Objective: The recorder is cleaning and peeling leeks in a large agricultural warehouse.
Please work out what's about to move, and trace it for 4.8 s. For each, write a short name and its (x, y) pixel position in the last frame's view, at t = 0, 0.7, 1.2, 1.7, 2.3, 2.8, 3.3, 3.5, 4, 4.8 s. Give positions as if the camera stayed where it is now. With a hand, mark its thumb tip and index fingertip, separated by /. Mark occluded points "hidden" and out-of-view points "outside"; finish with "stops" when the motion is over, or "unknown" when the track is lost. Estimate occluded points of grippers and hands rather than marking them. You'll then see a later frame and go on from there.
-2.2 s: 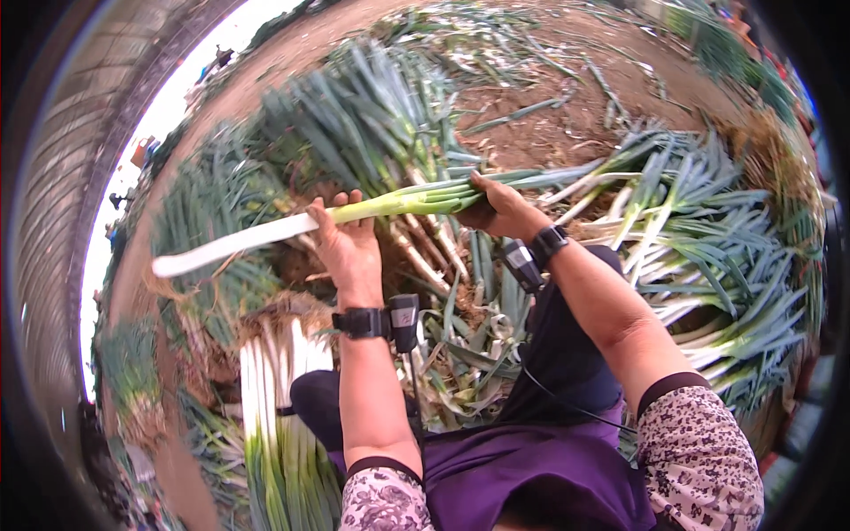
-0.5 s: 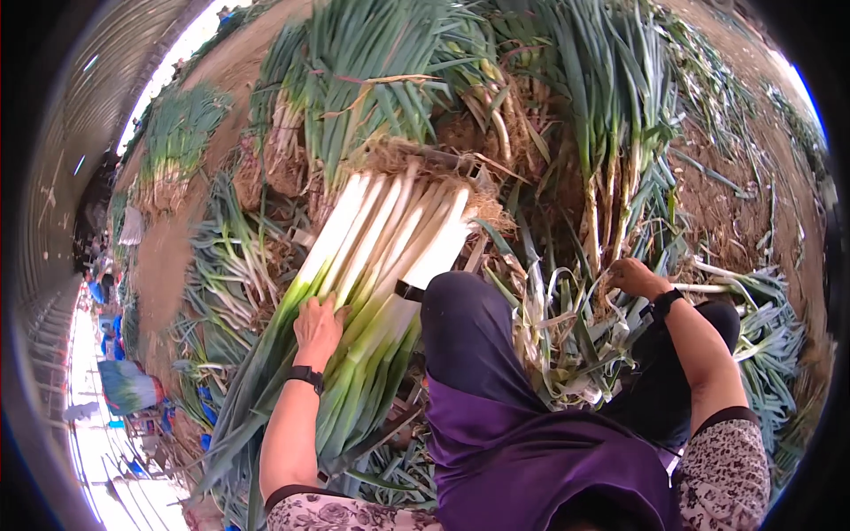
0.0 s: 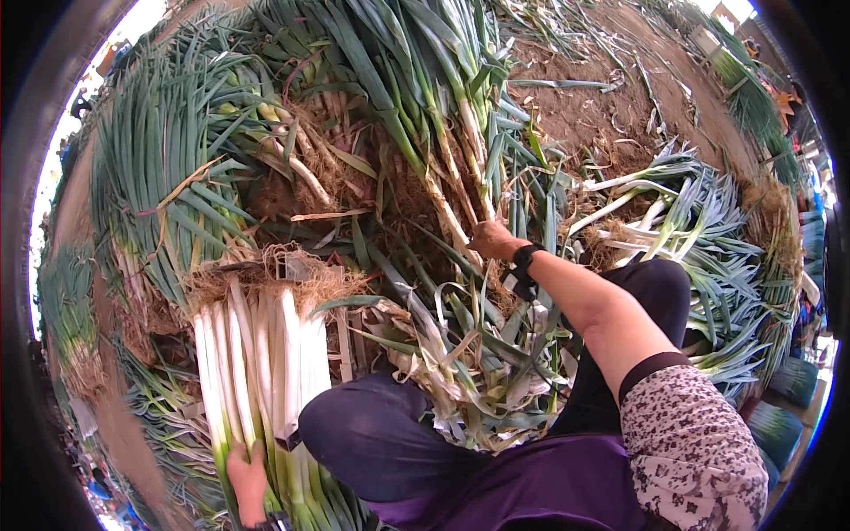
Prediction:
peeled white leek: (247, 431) (249, 460) (249, 460) (249, 460) hidden hidden hidden hidden hidden hidden
thick leek: (425, 173) (421, 279) (433, 290) (467, 257) (460, 221) (420, 220) (503, 206) (508, 209) (508, 218) (530, 225)
left hand: (251, 460)/(235, 454) (386, 240)/(403, 241) (404, 261)/(412, 258) (448, 255)/(459, 250) (428, 132)/(415, 158) (393, 110)/(400, 122) (364, 189)/(367, 204) (460, 212)/(460, 221) (513, 215)/(535, 213) (544, 258)/(547, 252)
right hand: (449, 262)/(456, 252) (479, 382)/(475, 387) (480, 324)/(487, 329) (445, 202)/(439, 208) (469, 186)/(461, 186) (454, 188)/(448, 177) (546, 148)/(530, 146) (541, 151)/(528, 156) (545, 150)/(532, 146) (590, 166)/(549, 154)

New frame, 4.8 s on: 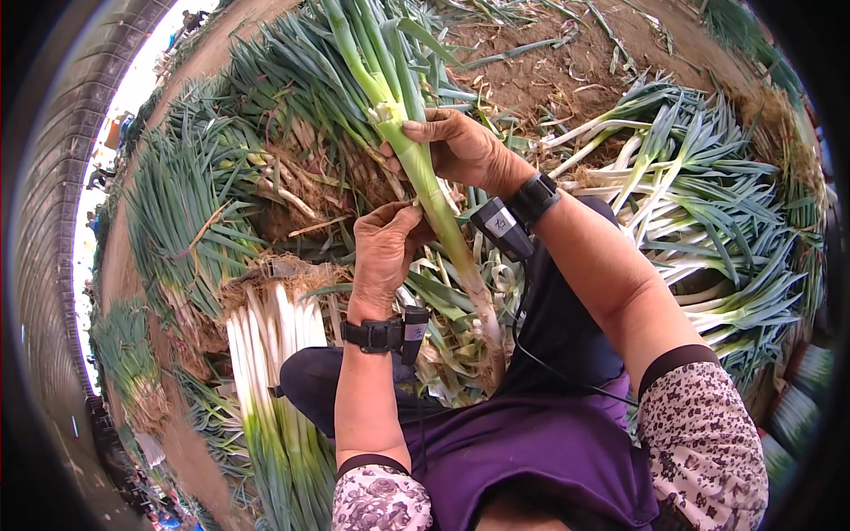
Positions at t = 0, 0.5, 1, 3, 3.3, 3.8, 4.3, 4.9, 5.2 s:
thick leek: (425, 183) (415, 221) (415, 197) (496, 162) (498, 171) (503, 175) (504, 163) (528, 159) (554, 153)
left hand: (415, 207)/(425, 202) (465, 256)/(484, 267) (451, 253)/(435, 252) (490, 257)/(484, 253) (492, 262)/(488, 259) (450, 283)/(455, 284) (480, 281)/(479, 273) (454, 305)/(438, 293) (434, 321)/(426, 319)
right hand: (406, 121)/(382, 125) (388, 161)/(365, 166) (390, 147)/(385, 138) (502, 61)/(489, 70) (497, 70)/(482, 81) (517, 75)/(512, 81) (528, 67)/(522, 72) (573, 63)/(565, 73) (590, 82)/(592, 82)

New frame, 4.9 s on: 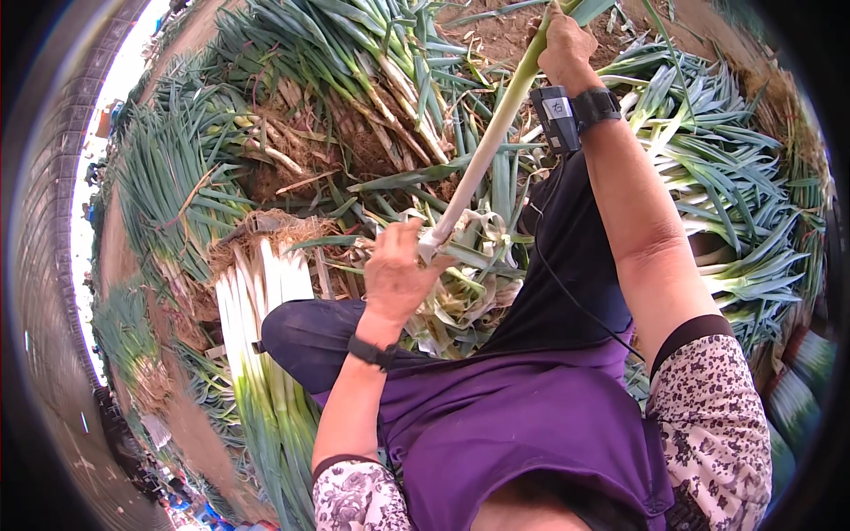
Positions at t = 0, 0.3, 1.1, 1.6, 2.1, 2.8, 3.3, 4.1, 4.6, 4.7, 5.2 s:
thick leek: (513, 100) (543, 98) (536, 123) (572, 98) (498, 68) (459, 83) (458, 104) (493, 94) (510, 102) (536, 91) (480, 73)
left hand: (435, 247)/(418, 235) (415, 266)/(407, 263) (428, 338)/(441, 357) (378, 378)/(376, 388) (403, 240)/(415, 243) (440, 164)/(434, 159) (432, 172)/(430, 172) (415, 218)/(414, 223) (358, 245)/(365, 258) (357, 273)/(361, 284) (456, 158)/(423, 126)
right hand: (556, 5)/(548, 15) (577, 27)/(580, 29) (542, 69)/(553, 61) (582, 54)/(591, 52) (530, 13)/(525, 17) (451, 29)/(461, 18) (448, 29)/(454, 23) (533, 13)/(536, 17) (554, 20)/(552, 26) (574, 15)/(570, 20) (490, 6)/(483, 10)

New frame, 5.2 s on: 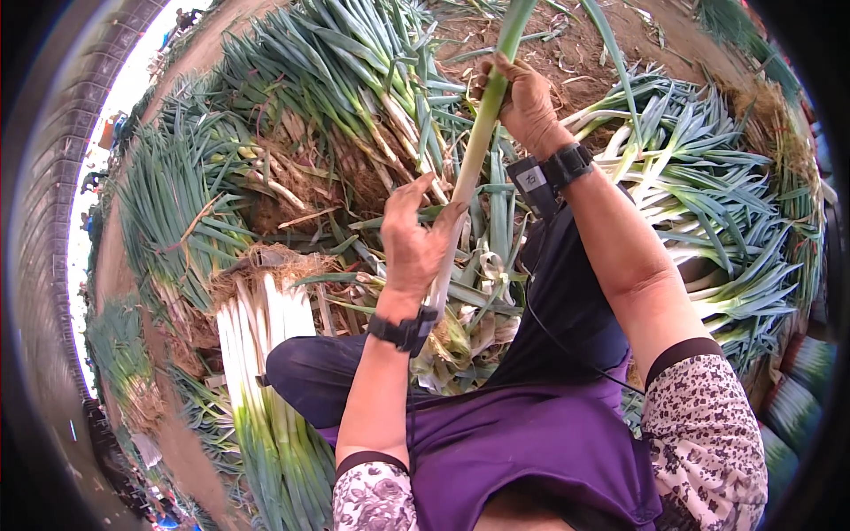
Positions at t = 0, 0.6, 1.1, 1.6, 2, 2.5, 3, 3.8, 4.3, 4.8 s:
thick leek: (485, 122) (280, 253) (251, 379) (269, 405) (259, 397) (284, 407) (286, 410) hidden hidden hidden
thin leek: hidden hidden hidden hidden hidden hidden hidden (381, 140) (366, 177) (379, 222)
left hand: (462, 207)/(432, 175) (193, 268)/(205, 258) (192, 496)/(190, 466) (262, 501)/(252, 505) (269, 435)/(247, 420) (287, 441)/(273, 438) (298, 440)/(288, 437) (357, 299)/(359, 298) (342, 203)/(351, 207) (362, 193)/(372, 191)
right hand: (496, 55)/(489, 58) (419, 228)/(416, 220) (377, 237)/(376, 230) (321, 246)/(312, 246) (294, 264)/(273, 256) (281, 288)/(278, 290) (279, 298)/(277, 292) (421, 217)/(429, 210) (412, 294)/(425, 292) (374, 206)/(383, 218)

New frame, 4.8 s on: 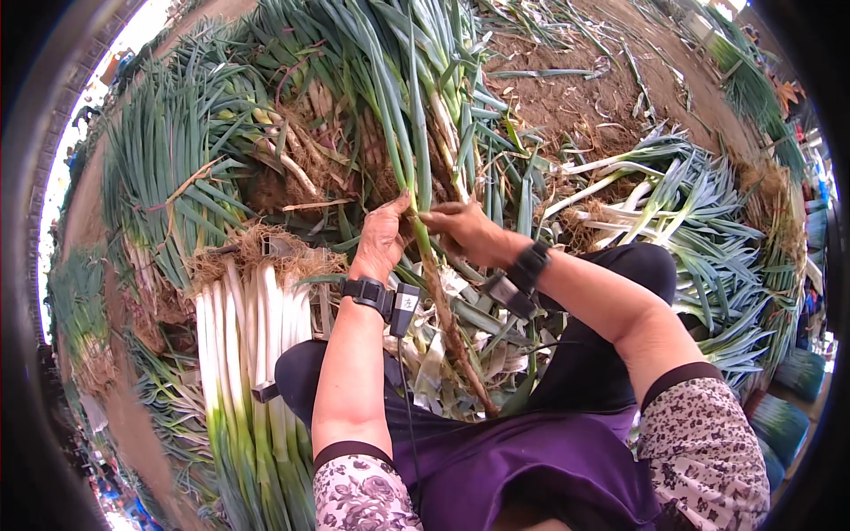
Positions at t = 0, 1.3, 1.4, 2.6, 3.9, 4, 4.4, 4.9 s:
thin leek: (420, 232) (504, 181) (504, 183) (500, 188) (545, 190) (544, 194) (537, 208) (525, 213)
left hand: (404, 195)/(414, 195) (505, 168)/(511, 172) (509, 166)/(510, 170) (499, 224)/(484, 210) (525, 246)/(521, 241) (529, 248)/(524, 242) (526, 260)/(523, 258) (515, 284)/(519, 272)
right hand: (424, 216)/(426, 229) (508, 129)/(493, 138) (512, 127)/(496, 135) (507, 138)/(493, 135) (558, 109)/(548, 120) (559, 108)/(547, 120) (545, 120)/(532, 133) (538, 134)/(526, 146)

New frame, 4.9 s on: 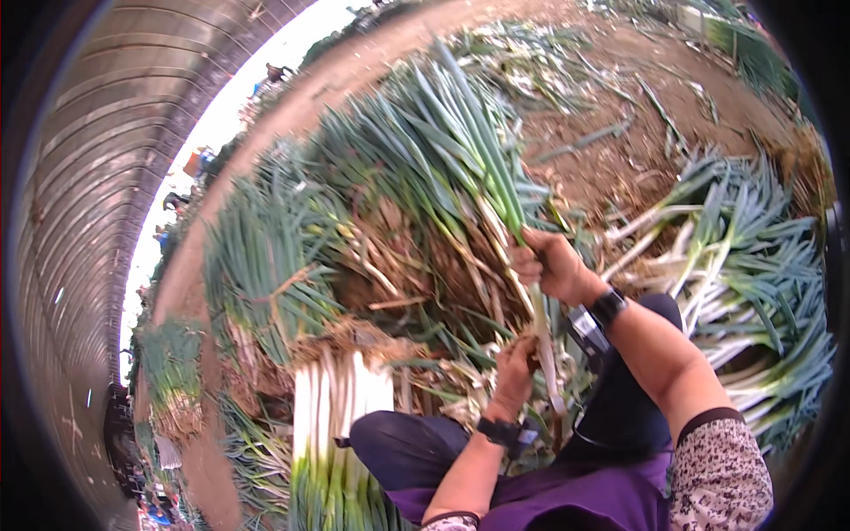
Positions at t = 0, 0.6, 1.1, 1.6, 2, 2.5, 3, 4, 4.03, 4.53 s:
thin leek: (534, 292) (529, 299) (535, 273) (506, 279) (505, 283) (497, 284) (505, 282) (563, 249) (561, 244) (554, 269)
left hand: (542, 351)/(544, 341) (527, 327)/(540, 336) (533, 383)/(526, 389) (505, 298)/(500, 293) (502, 290)/(500, 287) (488, 290)/(495, 292) (481, 303)/(486, 305) (530, 381)/(522, 385) (526, 395)/(518, 397) (548, 331)/(553, 320)
right hand: (525, 228)/(516, 240) (523, 243)/(513, 264) (522, 226)/(509, 246) (499, 254)/(494, 254) (495, 259)/(497, 260) (484, 265)/(482, 264) (496, 239)/(492, 244) (563, 180)/(553, 187) (565, 174)/(554, 182) (550, 211)/(534, 224)

